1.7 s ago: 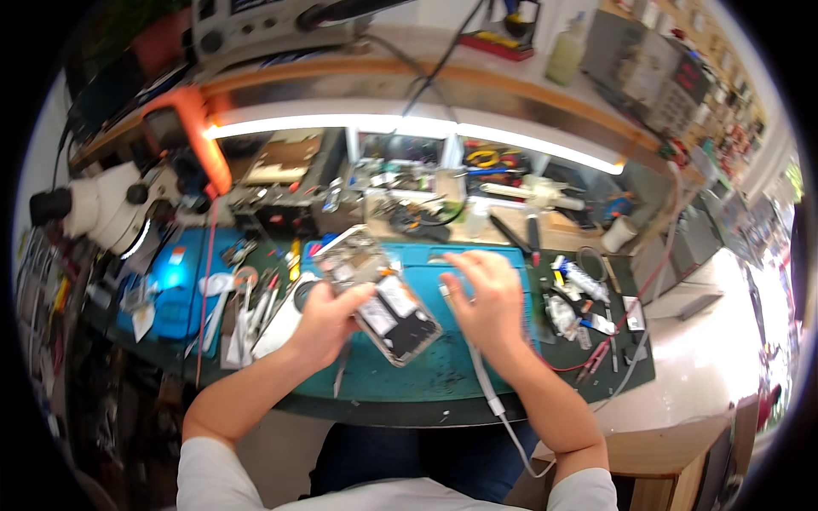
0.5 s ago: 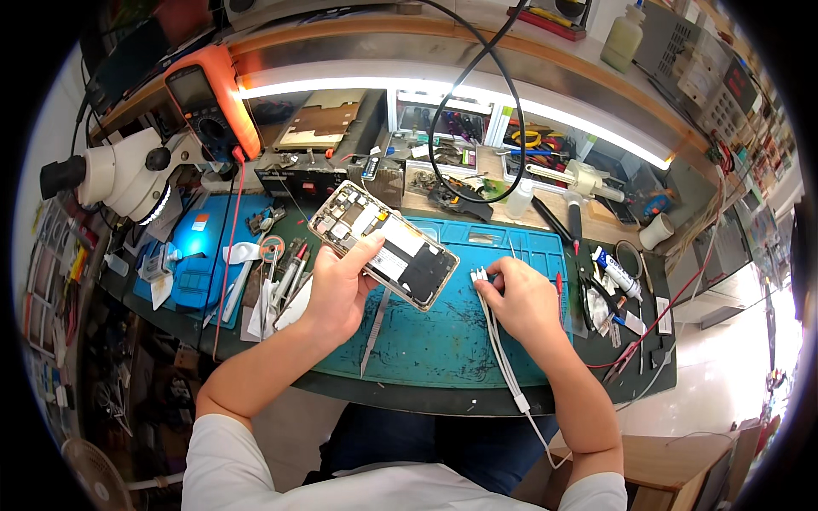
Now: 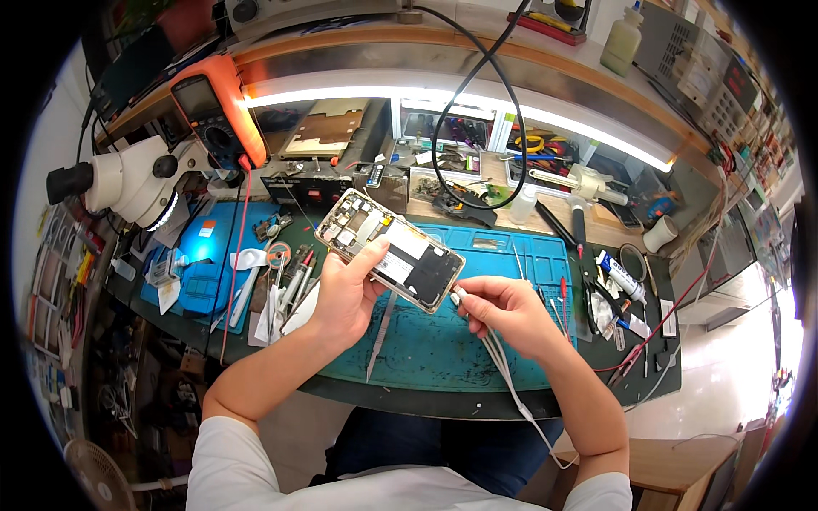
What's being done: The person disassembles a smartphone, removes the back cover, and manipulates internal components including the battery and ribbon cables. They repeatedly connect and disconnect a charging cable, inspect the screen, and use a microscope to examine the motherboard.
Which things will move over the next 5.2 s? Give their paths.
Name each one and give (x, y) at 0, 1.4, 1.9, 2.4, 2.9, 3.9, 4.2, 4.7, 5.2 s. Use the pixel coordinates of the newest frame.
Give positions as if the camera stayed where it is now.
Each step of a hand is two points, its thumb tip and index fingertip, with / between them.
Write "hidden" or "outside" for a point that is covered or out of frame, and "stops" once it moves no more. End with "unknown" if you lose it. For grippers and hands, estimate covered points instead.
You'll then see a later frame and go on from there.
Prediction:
smartphone with exposed internals: (390, 250) (398, 255) (398, 255) (400, 254) (409, 264) (464, 285) (459, 286) stops
white multi-head charging cable: (510, 386) (502, 387) (500, 387) (503, 387) (510, 404) (517, 430) (503, 430) stops
left hand: (383, 240)/(387, 230) (390, 250)/(400, 232) (388, 248)/(400, 234) (382, 242)/(401, 232) (394, 249)/(411, 243) (402, 251)/(418, 232) stops
right hand: (465, 300)/(451, 289) (448, 304)/(443, 312) (446, 303)/(444, 313) (448, 304)/(445, 313) (448, 311)/(469, 251) (502, 301)/(436, 285) (503, 278)/(434, 283) (510, 264)/(434, 280) (508, 266)/(433, 276)

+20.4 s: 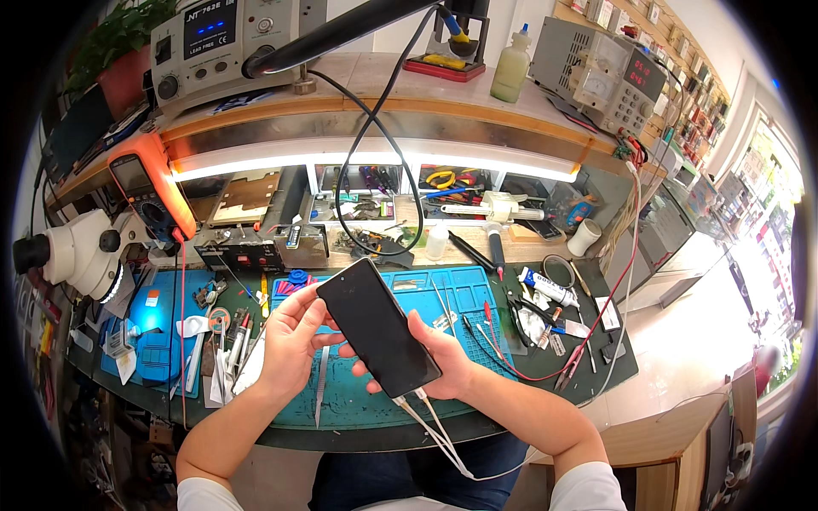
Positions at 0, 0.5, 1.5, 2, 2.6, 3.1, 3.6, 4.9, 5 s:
smartphone with exposed internals: (378, 328) (379, 327) (357, 329) (327, 313) (326, 317) (316, 307) (368, 343) (366, 323) (366, 323)
white multi-head charging cable: (446, 446) (446, 447) (423, 446) (430, 426) (436, 429) (447, 424) (588, 425) (457, 431) (457, 431)
left hand: (320, 300)/(330, 286) (320, 300)/(331, 284) (343, 317)/(353, 313) (311, 297)/(321, 296) (307, 299)/(317, 295) (300, 288)/(311, 287) (359, 336)/(368, 322) (375, 349)/(372, 319) (375, 349)/(372, 319)
right hand: (418, 306)/(354, 319) (419, 306)/(356, 320) (384, 353)/(373, 303) (383, 347)/(390, 324) (381, 351)/(391, 332) (404, 324)/(411, 318) (577, 286)/(556, 290) (385, 315)/(388, 308) (385, 314)/(388, 307)

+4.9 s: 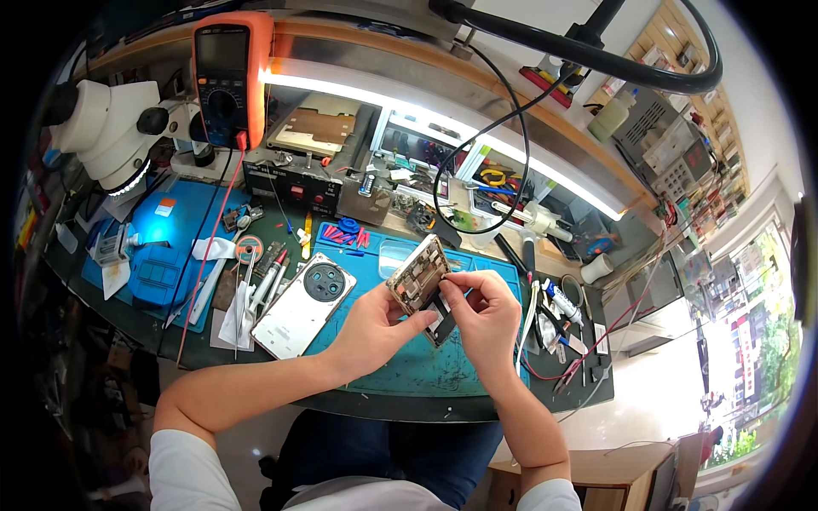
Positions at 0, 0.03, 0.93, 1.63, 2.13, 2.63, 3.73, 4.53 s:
smartphone with exposed internals: (426, 290) (426, 290) (433, 311) (436, 323) (432, 326) (433, 323) (434, 332) (435, 346)
left hand: (433, 317)/(430, 287) (433, 317)/(430, 287) (433, 317)/(431, 283) (438, 328)/(436, 301) (434, 330)/(436, 302) (434, 330)/(436, 302) (434, 339)/(437, 306) (433, 346)/(435, 314)
right hand: (446, 287)/(450, 281) (446, 286)/(451, 280) (453, 304)/(456, 295) (450, 322)/(444, 310) (451, 322)/(457, 313) (455, 323)/(451, 309) (449, 323)/(457, 309) (460, 294)/(454, 277)

